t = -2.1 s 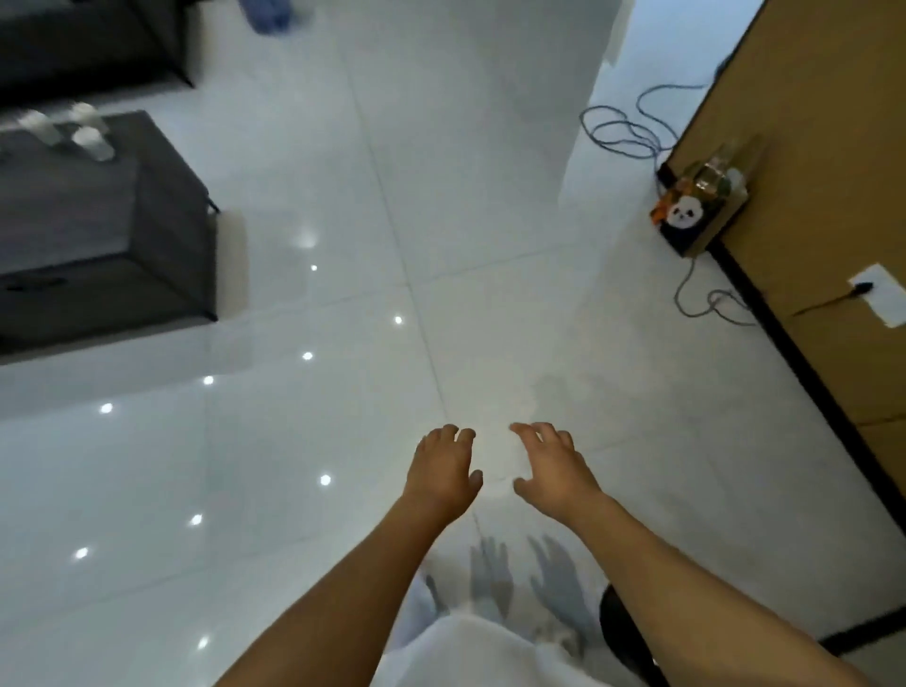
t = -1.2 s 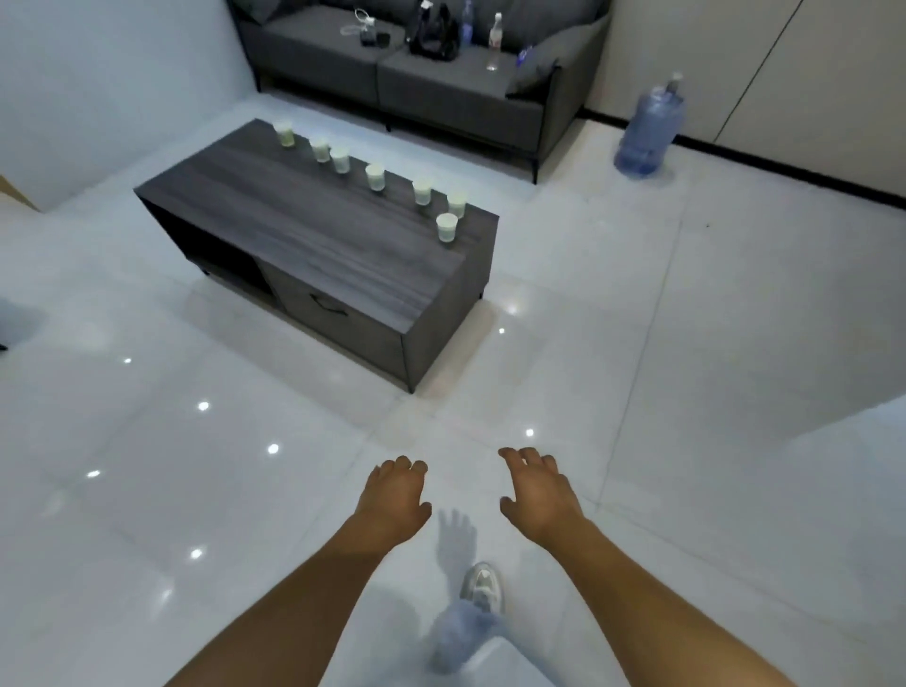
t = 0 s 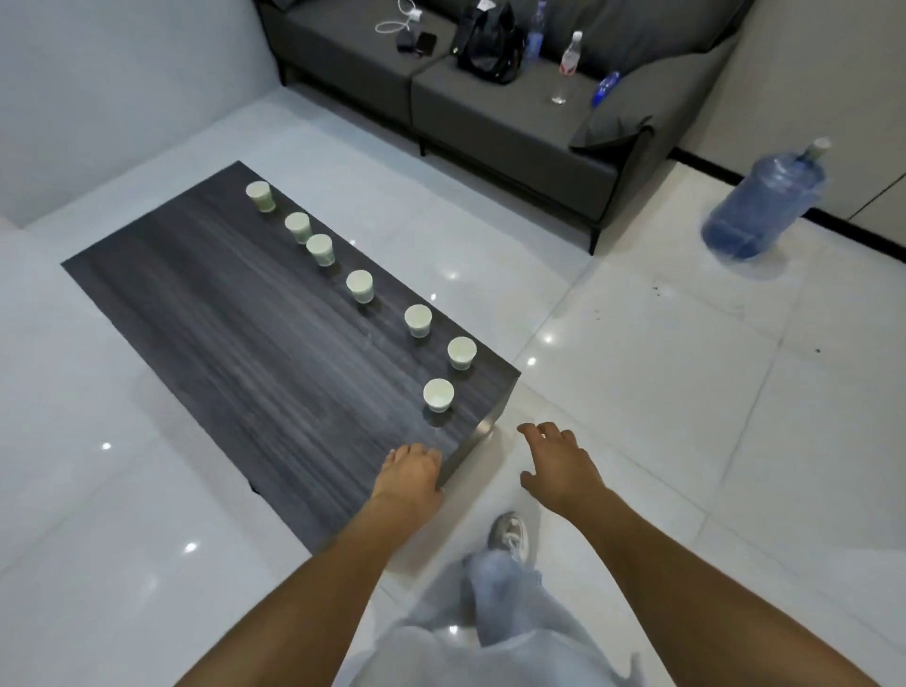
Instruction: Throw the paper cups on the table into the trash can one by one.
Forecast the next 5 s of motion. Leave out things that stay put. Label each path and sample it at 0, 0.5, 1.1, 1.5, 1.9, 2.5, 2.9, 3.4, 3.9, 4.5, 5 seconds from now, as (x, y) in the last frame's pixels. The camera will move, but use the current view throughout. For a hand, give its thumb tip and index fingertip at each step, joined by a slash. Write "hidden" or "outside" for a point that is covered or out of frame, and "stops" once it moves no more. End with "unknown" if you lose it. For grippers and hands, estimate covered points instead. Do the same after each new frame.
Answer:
white paper cup: (439, 395) (439, 395) (439, 395) (449, 402) (430, 436) outside hidden hidden hidden hidden hidden
white paper cup: (462, 353) (462, 353) (462, 353) (470, 366) (427, 386) outside outside hidden hidden hidden hidden
left hand: (441, 481)/(434, 452) (454, 390)/(443, 375) (460, 381)/(434, 363) (456, 404)/(440, 387) (443, 428)/(406, 419) outside unknown
right hand: (525, 467)/(521, 423) (507, 347)/(499, 325) (463, 360)/(442, 338) (485, 373)/(457, 365) (439, 385)/(414, 389) outside unknown

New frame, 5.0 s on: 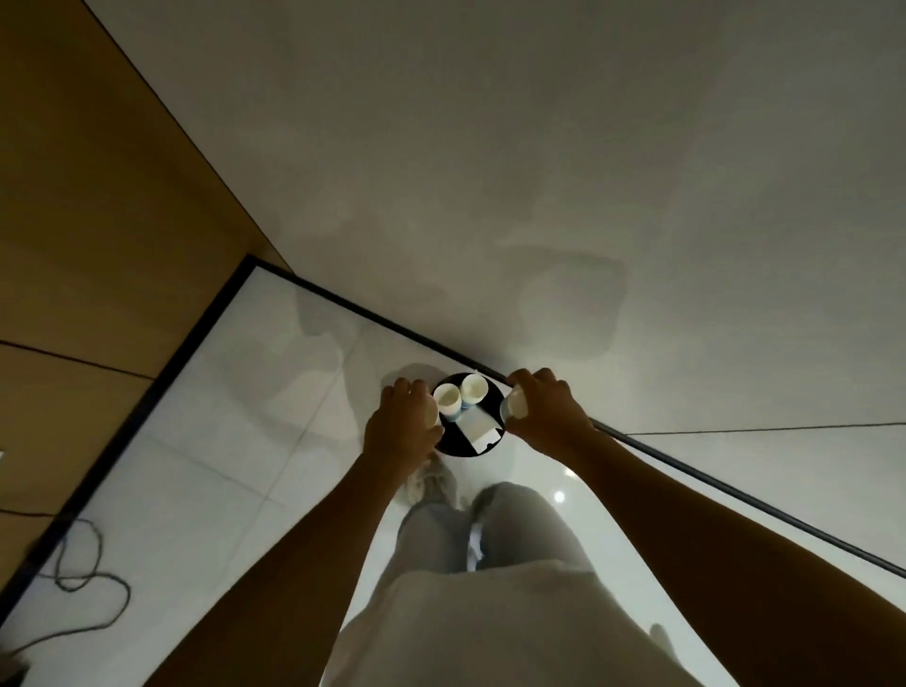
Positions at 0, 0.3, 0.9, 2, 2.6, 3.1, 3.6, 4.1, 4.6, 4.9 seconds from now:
white paper cup: (428, 411) (433, 392) (445, 384) (451, 406) (452, 410) (452, 410) hidden hidden hidden hidden
white paper cup: (514, 407) (501, 377) (481, 383) (467, 399) (467, 396) (467, 396) hidden hidden hidden hidden
left hand: (447, 421)/(424, 385) (448, 396)/(423, 371) (452, 386)/(431, 366) (460, 413)/(445, 390) (465, 418)/(448, 389) (440, 418)/(422, 403) (447, 617)/(402, 617) outside outside outside
right hand: (507, 421)/(510, 379) (497, 391)/(501, 354) (476, 392)/(477, 367) (464, 410)/(465, 386) (472, 409)/(462, 376) (484, 395)/(468, 372) (452, 567)/(408, 554) outside outside outside

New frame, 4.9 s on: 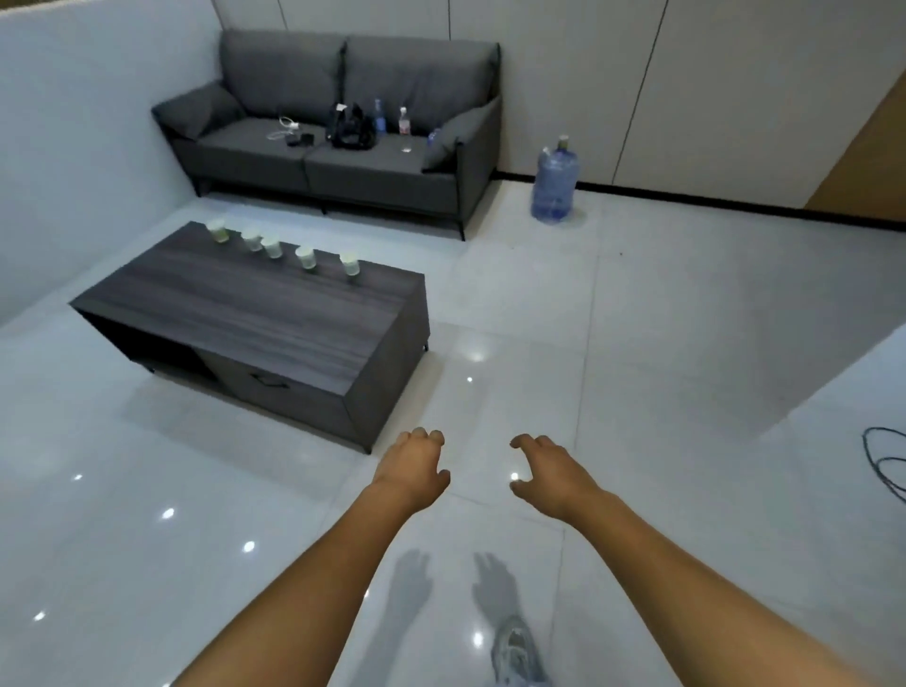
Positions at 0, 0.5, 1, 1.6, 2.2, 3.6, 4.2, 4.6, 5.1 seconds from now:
white paper cup: (350, 263) (350, 263) (350, 263) (350, 263) (350, 263) (350, 263) (349, 263) (354, 240) (377, 184)
white paper cup: (306, 256) (306, 256) (306, 256) (306, 256) (306, 256) (306, 256) (313, 257) (307, 236) (341, 188)
left hand: (448, 465)/(438, 437) (454, 321)/(441, 308) (442, 225)/(434, 222) (426, 174)/(414, 175) (384, 145)/(372, 148) (330, 214)/(328, 227) (352, 257)/(342, 267) (352, 236)/(346, 248) (372, 178)/(376, 189)
right hand: (512, 476)/(513, 437) (495, 314)/(491, 293) (477, 216)/(472, 204) (451, 159)/(442, 155) (400, 135)/(389, 133) (299, 202)/(287, 214) (318, 253)/(310, 265) (311, 230)/(306, 242) (340, 185)/(340, 195)

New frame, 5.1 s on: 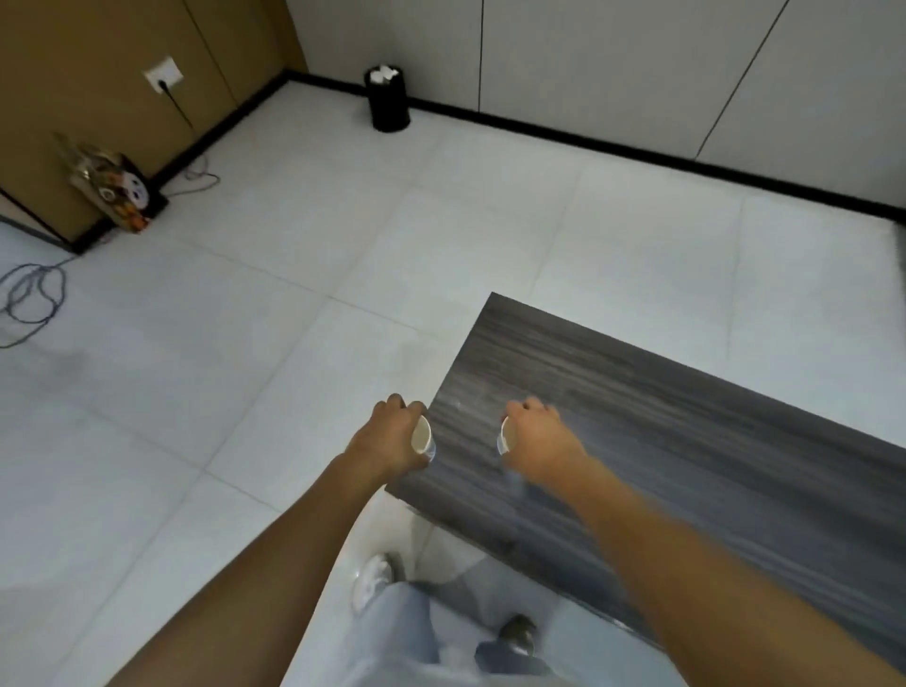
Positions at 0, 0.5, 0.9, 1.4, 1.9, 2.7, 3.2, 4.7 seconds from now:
white paper cup: (422, 439) (208, 304) (219, 194) (253, 87) outside outside outside hidden
white paper cup: (507, 439) (296, 299) (295, 203) (310, 85) (310, 8) outside outside (384, 72)
left hand: (432, 457)/(424, 410) (215, 316)/(213, 284) (221, 199)/(224, 179) (256, 84)/(255, 74) outside outside outside (380, 80)/(376, 72)
right hand: (509, 441)/(507, 417) (292, 312)/(301, 285) (290, 212)/(299, 196) (306, 89)/(312, 79) (304, 11)/(312, 5) outside outside (385, 75)/(380, 69)

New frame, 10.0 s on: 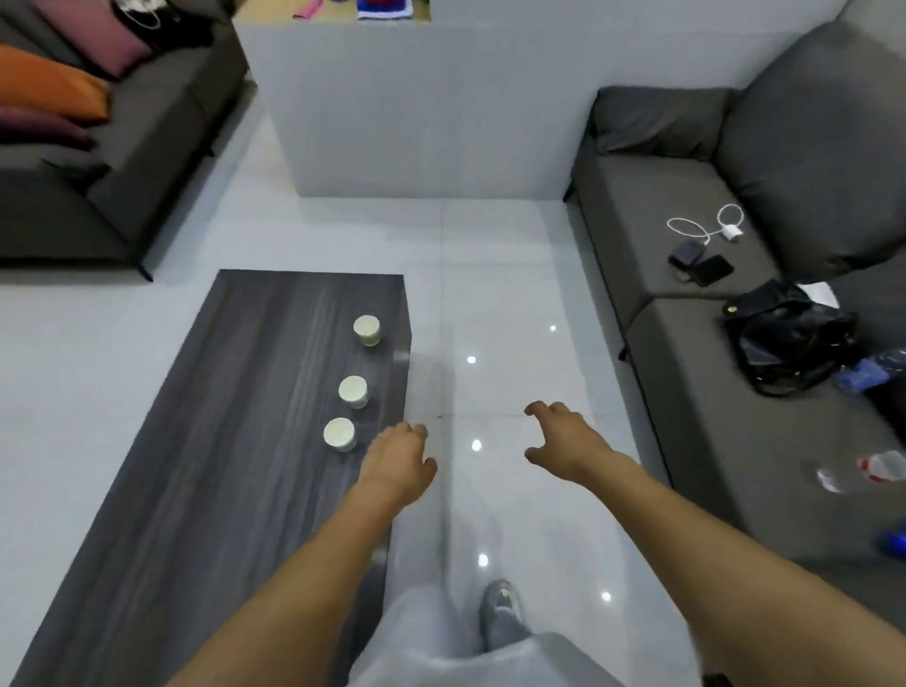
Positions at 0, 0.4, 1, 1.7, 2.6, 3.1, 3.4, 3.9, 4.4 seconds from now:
white paper cup: (340, 435) (340, 435) (340, 435) (312, 473) outside hidden hidden hidden hidden
white paper cup: (354, 392) (354, 392) (354, 392) (319, 397) outside outside hidden hidden hidden
left hand: (430, 454)/(421, 437) (331, 399)/(319, 395) (342, 405)/(320, 401) (330, 463)/(287, 465) outside unknown
right hand: (530, 445)/(529, 404) (397, 357)/(388, 332) (350, 380)/(332, 366) (332, 401)/(301, 402) outside outside unknown

